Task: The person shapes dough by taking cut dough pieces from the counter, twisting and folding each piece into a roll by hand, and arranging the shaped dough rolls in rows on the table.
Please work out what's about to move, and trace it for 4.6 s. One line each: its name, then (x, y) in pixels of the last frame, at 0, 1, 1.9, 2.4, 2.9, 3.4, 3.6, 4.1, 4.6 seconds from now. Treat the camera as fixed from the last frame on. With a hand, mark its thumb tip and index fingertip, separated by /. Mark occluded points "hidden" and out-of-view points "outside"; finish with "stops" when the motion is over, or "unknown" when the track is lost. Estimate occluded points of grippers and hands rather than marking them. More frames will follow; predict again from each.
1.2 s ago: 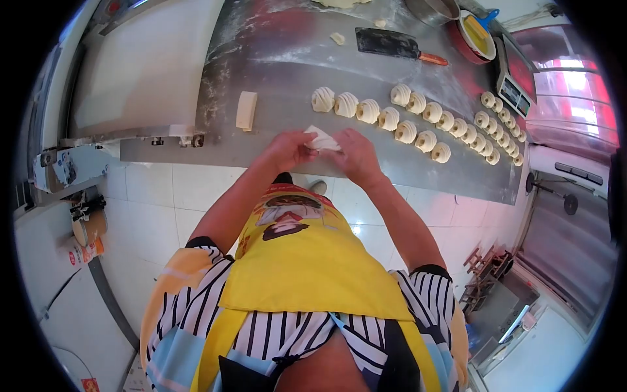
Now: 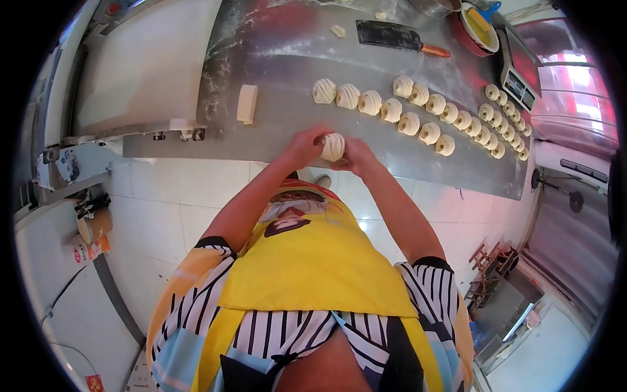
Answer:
twisted dough roll: (333, 147) (318, 144) (298, 86) stops
layered dough piece: (247, 104) (247, 104) (247, 104) (250, 106) (327, 122) (342, 133) (341, 133) (335, 137) (332, 138)
left hand: (325, 143)/(329, 133) (310, 144)/(310, 136) (284, 107)/(283, 93) (271, 115)/(275, 102) (322, 117)/(320, 114) (335, 124)/(340, 130) (337, 128)/(341, 128) (328, 131)/(330, 128) (323, 140)/(326, 133)
right hand: (336, 135)/(329, 139) (325, 147)/(331, 138) (298, 101)/(305, 95) (254, 107)/(259, 88) (331, 126)/(342, 117) (352, 146)/(358, 127) (358, 140)/(360, 132) (346, 153)/(342, 133) (339, 125)/(329, 126)

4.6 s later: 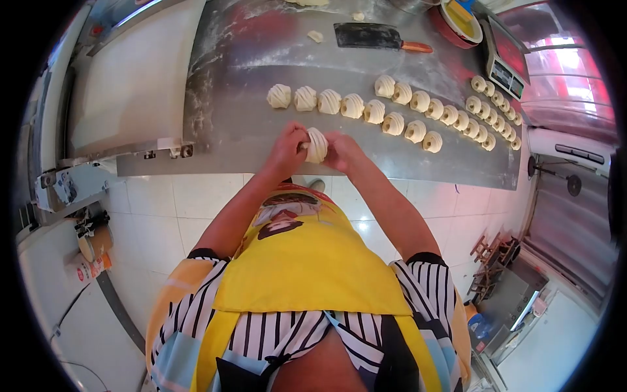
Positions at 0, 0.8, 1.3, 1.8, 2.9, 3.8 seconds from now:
layered dough piece: (315, 145) (298, 139) (299, 147) (300, 149) (260, 96) hidden
left hand: (305, 148)/(307, 141) (289, 140)/(289, 132) (292, 149)/(290, 140) (291, 150)/(289, 144) (249, 97)/(249, 88) (303, 110)/(317, 78)
right hand: (320, 132)/(311, 133) (304, 136)/(302, 143) (306, 150)/(310, 142) (311, 151)/(314, 142) (345, 139)/(355, 108) (372, 127)/(370, 93)

